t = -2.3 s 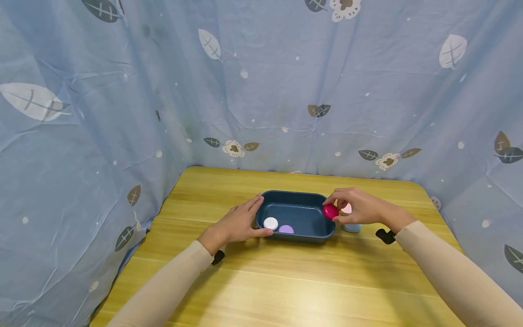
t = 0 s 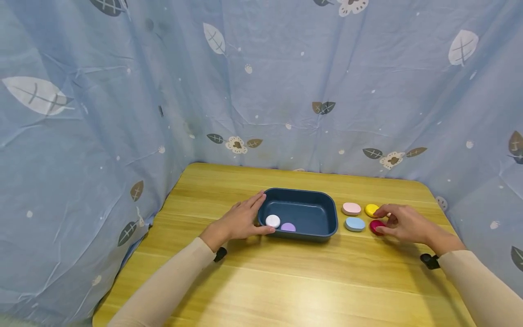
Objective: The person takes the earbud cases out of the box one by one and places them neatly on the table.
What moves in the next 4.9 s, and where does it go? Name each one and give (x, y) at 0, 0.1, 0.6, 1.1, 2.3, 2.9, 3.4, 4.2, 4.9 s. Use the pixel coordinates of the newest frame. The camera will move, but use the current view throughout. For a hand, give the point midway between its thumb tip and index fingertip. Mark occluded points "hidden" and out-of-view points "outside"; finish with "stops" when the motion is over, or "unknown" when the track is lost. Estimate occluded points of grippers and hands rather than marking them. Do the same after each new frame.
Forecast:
round white earbud case: (273, 221) (273, 221) (273, 221) (273, 221) (273, 221) (274, 220) (277, 214) (299, 205) (332, 202)
right hand: (373, 225) (371, 221) (341, 207) (302, 212) (268, 225) (269, 224) (273, 218) (294, 208) (328, 205)

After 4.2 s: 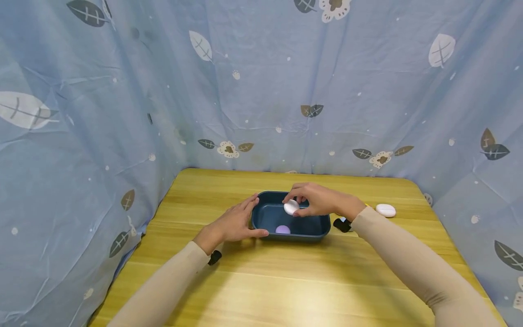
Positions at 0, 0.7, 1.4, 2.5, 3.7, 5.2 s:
round white earbud case: (291, 207) (323, 204) (365, 206) (391, 224) stops
right hand: (286, 211) (319, 206) (361, 208) (385, 226) (360, 209) (277, 231)

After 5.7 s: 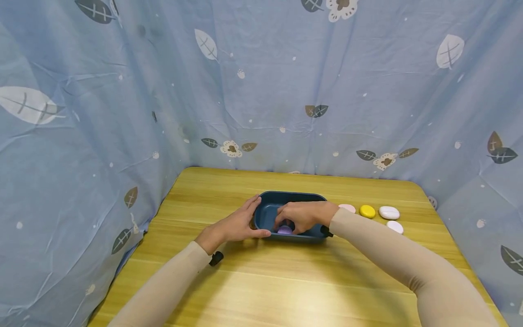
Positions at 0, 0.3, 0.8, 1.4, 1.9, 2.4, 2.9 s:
purple earbud case: (284, 231) (284, 230) (290, 220) (315, 213) (341, 221) (351, 237) (354, 244)
right hand: (280, 235) (280, 235) (286, 223) (311, 217) (337, 224) (347, 240) (349, 248)

